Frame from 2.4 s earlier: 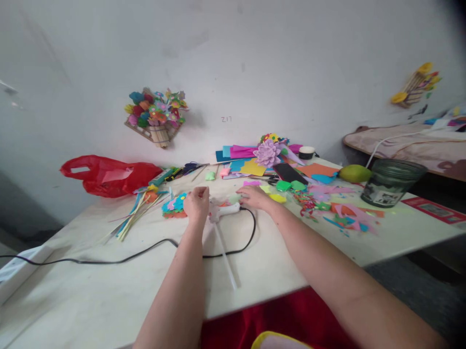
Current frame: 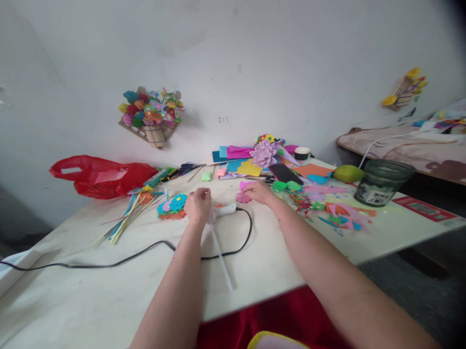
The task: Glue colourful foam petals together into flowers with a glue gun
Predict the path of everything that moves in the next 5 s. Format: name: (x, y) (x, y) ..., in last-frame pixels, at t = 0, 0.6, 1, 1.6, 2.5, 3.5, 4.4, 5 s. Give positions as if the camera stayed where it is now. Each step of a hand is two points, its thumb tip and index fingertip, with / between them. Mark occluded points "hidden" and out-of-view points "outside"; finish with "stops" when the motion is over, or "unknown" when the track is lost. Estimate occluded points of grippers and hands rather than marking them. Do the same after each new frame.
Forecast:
neon yellow petal piece: (260, 190) (260, 190) (260, 190) (257, 192) (235, 188) (226, 190) (223, 192) (223, 194)
left hand: (208, 192)/(208, 191) (218, 193)/(214, 197) (214, 192)/(212, 195) (218, 194)/(218, 191) (228, 202)/(228, 183) (225, 196)/(224, 185) (222, 196)/(222, 185) (219, 198)/(224, 186)
right hand: (246, 192)/(243, 193) (264, 178)/(261, 176) (269, 186)/(264, 180) (264, 195)/(257, 185) (241, 193)/(236, 178) (236, 186)/(234, 188) (232, 197)/(230, 196) (230, 199)/(229, 200)

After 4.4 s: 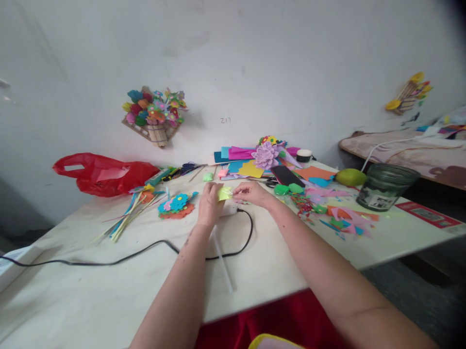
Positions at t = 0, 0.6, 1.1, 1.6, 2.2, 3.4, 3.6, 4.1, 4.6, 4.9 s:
right hand: (233, 197)/(232, 197) (232, 200)/(230, 201) (233, 198)/(231, 198) (232, 198)/(233, 200) (230, 199)/(231, 200) (231, 201)/(230, 201) (234, 200)/(232, 199) (239, 188)/(238, 188) (240, 187)/(243, 189) (242, 185)/(244, 187)

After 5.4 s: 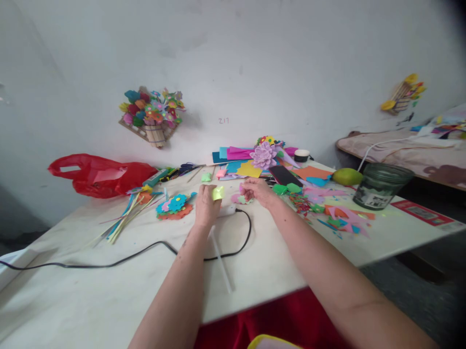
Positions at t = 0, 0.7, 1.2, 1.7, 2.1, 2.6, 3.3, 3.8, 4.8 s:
neon yellow petal piece: (218, 193) (219, 193) (221, 193) (225, 195) (250, 176) (258, 192) hidden hidden hidden
left hand: (217, 198)/(217, 188) (218, 198)/(219, 188) (220, 198)/(220, 187) (224, 200)/(224, 185) (227, 197)/(221, 182) (226, 198)/(221, 184) (223, 196)/(219, 184) stops
right hand: (241, 186)/(243, 189) (236, 188)/(240, 191) (234, 190)/(233, 195) (233, 194)/(236, 196) (258, 178)/(259, 181) (261, 176)/(260, 182) (245, 185)/(242, 184) (243, 187)/(247, 193) (246, 182)/(251, 190)

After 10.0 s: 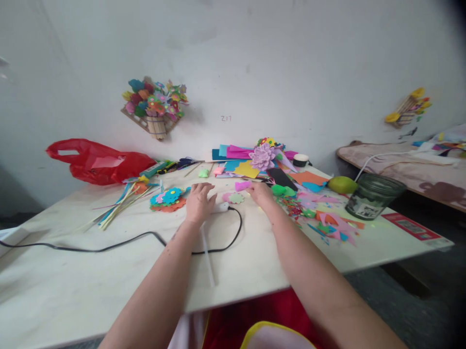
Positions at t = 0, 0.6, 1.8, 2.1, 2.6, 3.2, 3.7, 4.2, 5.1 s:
pale green foam flower: (236, 198) (236, 198) (236, 198) (234, 197) (234, 195) (239, 183) hidden hidden hidden
right hand: (248, 190)/(249, 191) (243, 192)/(247, 195) (247, 198)/(243, 197) (237, 202)/(236, 196) (241, 198)/(238, 200) (247, 183)/(242, 182) (244, 184)/(240, 182) (236, 194)/(233, 193) (234, 199)/(233, 200)

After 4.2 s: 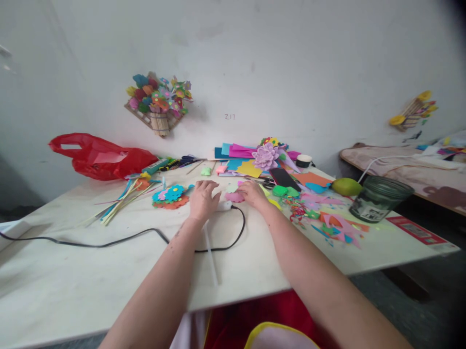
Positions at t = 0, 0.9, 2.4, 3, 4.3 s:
pink foam flower: (232, 196) (231, 196) (234, 196) (228, 186) (222, 185)
right hand: (239, 193)/(236, 192) (237, 198)/(236, 199) (239, 191)/(237, 193) (236, 188)/(235, 189) (230, 185)/(230, 191)

